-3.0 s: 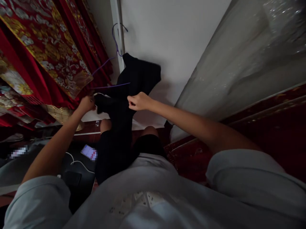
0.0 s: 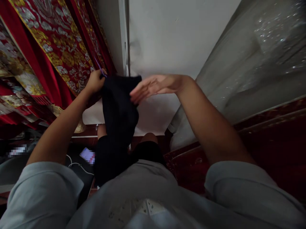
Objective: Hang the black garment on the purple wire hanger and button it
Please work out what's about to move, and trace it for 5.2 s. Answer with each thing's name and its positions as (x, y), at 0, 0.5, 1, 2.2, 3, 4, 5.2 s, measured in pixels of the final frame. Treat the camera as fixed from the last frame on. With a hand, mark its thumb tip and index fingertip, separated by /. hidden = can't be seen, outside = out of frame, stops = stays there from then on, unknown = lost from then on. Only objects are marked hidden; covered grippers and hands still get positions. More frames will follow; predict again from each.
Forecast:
black garment: (120, 111) (115, 140) (123, 123) (133, 108) (124, 102) (125, 101) (128, 103)
purple wire hanger: (101, 69) (110, 82) (118, 92) (126, 63) (130, 71) stops
left hand: (108, 77)/(106, 78) (122, 112)/(118, 111) (106, 106)/(106, 109) (116, 85)/(114, 88) (119, 109)/(117, 109) (120, 112)/(118, 112) (130, 120)/(128, 117)

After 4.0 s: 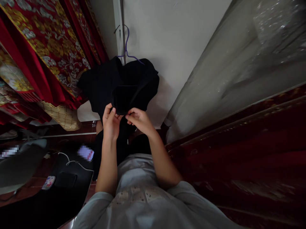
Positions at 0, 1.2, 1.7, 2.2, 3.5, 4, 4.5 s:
black garment: (122, 95) (125, 97) (125, 97) (124, 97) (125, 103) (117, 104) (120, 125)
left hand: (117, 107)/(114, 107) (127, 115)/(125, 112) (129, 117)/(126, 114) (129, 117)/(125, 116) (129, 64)/(122, 67) (84, 50)/(85, 53) (111, 95)/(108, 98)
right hand: (125, 116)/(128, 116) (127, 113)/(128, 116) (128, 111)/(130, 113) (127, 107)/(128, 110) (127, 63)/(125, 67) (122, 98)/(124, 101) (122, 111)/(121, 108)

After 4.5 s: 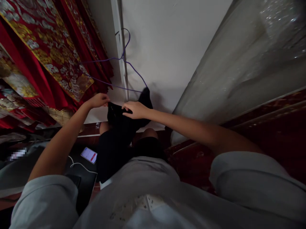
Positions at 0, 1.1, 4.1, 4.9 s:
black garment: (122, 127) (123, 114) (125, 102) (104, 128)
purple wire hanger: (122, 70) (122, 70) (124, 59) (99, 87)
left hand: (112, 98)/(109, 101) (98, 101)/(100, 102) (99, 74)/(103, 75) (94, 104)/(103, 99)
right hand: (123, 114)/(122, 110) (147, 81)/(151, 83) (167, 60)/(158, 63) (121, 111)/(117, 99)

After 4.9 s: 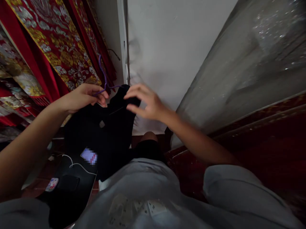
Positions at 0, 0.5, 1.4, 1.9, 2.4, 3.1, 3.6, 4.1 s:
black garment: (108, 127) (121, 101) (133, 104) (124, 102) (126, 104) (124, 104) (123, 100) (125, 109)
purple wire hanger: (107, 88) (118, 55) (131, 64) (125, 64) stops
left hand: (100, 104)/(108, 99) (95, 62)/(95, 60) (138, 122)/(137, 123) (145, 120)/(128, 111) (135, 121)/(118, 115) (135, 125)/(131, 122) (139, 117)/(137, 109) (132, 67)/(129, 73)
right hand: (125, 111)/(122, 100) (155, 54)/(156, 59) (170, 65)/(171, 64) (152, 95)/(154, 92) (133, 119)/(131, 116) (137, 103)/(138, 108) (138, 68)/(133, 71) (135, 78)/(130, 82)

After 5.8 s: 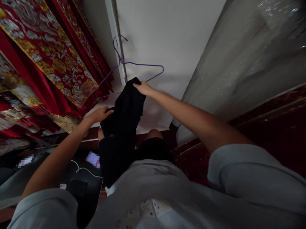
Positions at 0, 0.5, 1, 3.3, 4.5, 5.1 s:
black garment: (124, 121) (126, 113) (121, 113) (120, 111) (127, 103) (125, 103)
purple wire hanger: (124, 70) (130, 67) (127, 67) (130, 70) (125, 66) (125, 66)
left hand: (112, 110)/(108, 113) (104, 101)/(104, 105) (107, 80)/(106, 83) (93, 93)/(100, 97) (135, 124)/(134, 121) (134, 123)/(134, 121)
right hand: (132, 84)/(133, 87) (140, 84)/(142, 84) (133, 88)/(134, 92) (150, 86)/(154, 78) (130, 114)/(138, 124) (135, 116)/(134, 119)

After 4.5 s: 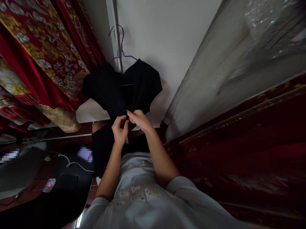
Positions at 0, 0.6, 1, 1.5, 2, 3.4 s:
black garment: (122, 99) (121, 99) (118, 99) (118, 93) (118, 104) (116, 116)
left hand: (129, 120)/(129, 117) (128, 119)/(128, 117) (127, 118)/(127, 120) (132, 102)/(131, 98) (127, 54)/(121, 63) (101, 112)/(99, 113)
right hand: (124, 109)/(132, 120) (129, 112)/(128, 115) (125, 97)/(126, 101) (123, 55)/(130, 59) (124, 69)/(127, 74) (131, 80)/(134, 83)

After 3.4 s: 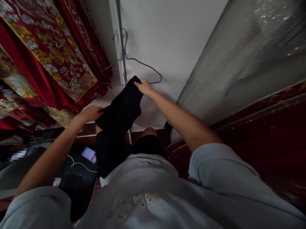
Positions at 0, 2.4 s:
black garment: (120, 118) (117, 112)
purple wire hanger: (126, 67) (119, 90)
left hand: (104, 113)/(103, 115) (116, 99)/(124, 94)
right hand: (134, 82)/(137, 85) (152, 94)/(151, 85)

